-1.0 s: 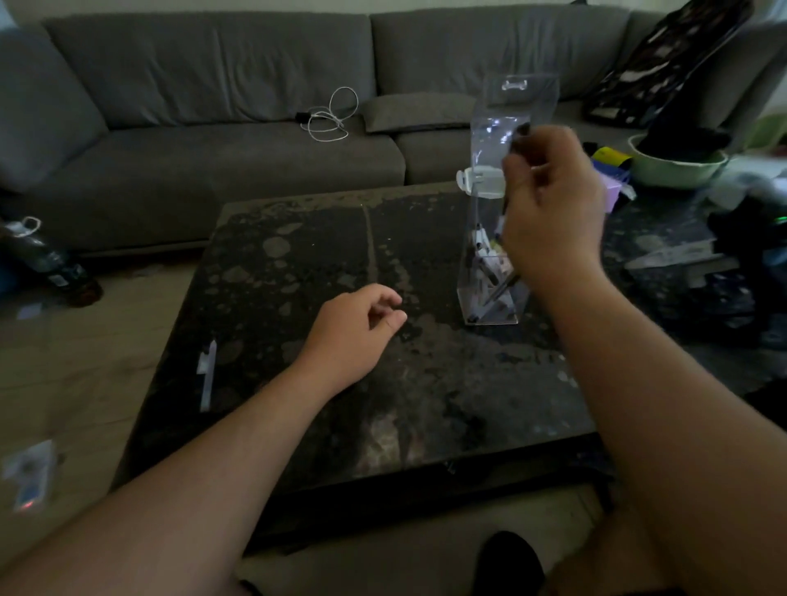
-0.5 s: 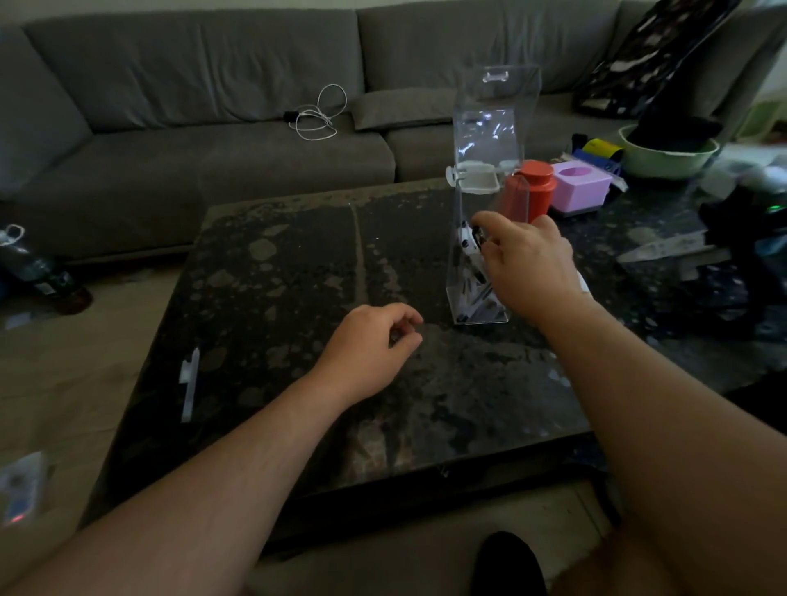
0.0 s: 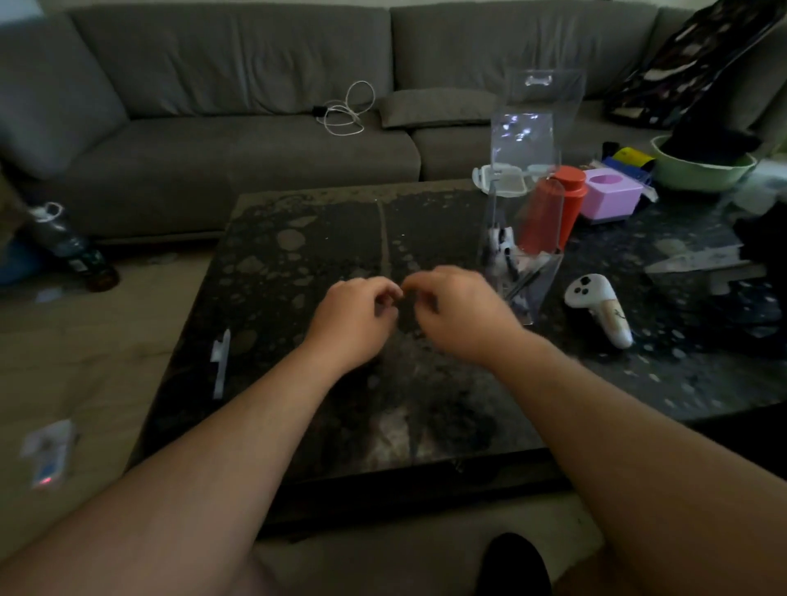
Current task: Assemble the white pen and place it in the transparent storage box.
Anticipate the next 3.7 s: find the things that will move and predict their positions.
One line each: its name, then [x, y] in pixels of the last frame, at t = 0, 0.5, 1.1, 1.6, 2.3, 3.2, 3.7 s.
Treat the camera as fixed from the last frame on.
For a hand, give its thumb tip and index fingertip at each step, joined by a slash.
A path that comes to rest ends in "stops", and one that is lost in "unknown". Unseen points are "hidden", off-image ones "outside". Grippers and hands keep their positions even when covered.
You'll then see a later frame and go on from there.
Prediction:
white pen: [221, 364] [214, 365] [329, 370] [334, 356] [343, 335] [365, 333] [571, 175]
white pen cap: [215, 351] hidden hidden hidden [318, 337] [353, 333] hidden
left hand: [393, 308]/[402, 294] [231, 353]/[236, 348] [308, 348]/[311, 333] [307, 352]/[313, 337] [330, 345]/[331, 330] [368, 342]/[365, 334] [421, 318]/[423, 304]
right hand: [423, 304]/[402, 292] [319, 364]/[300, 359] [317, 371]/[338, 354] [366, 344]/[363, 326] [351, 330]/[335, 326] [361, 332]/[354, 329] [577, 166]/[582, 147]

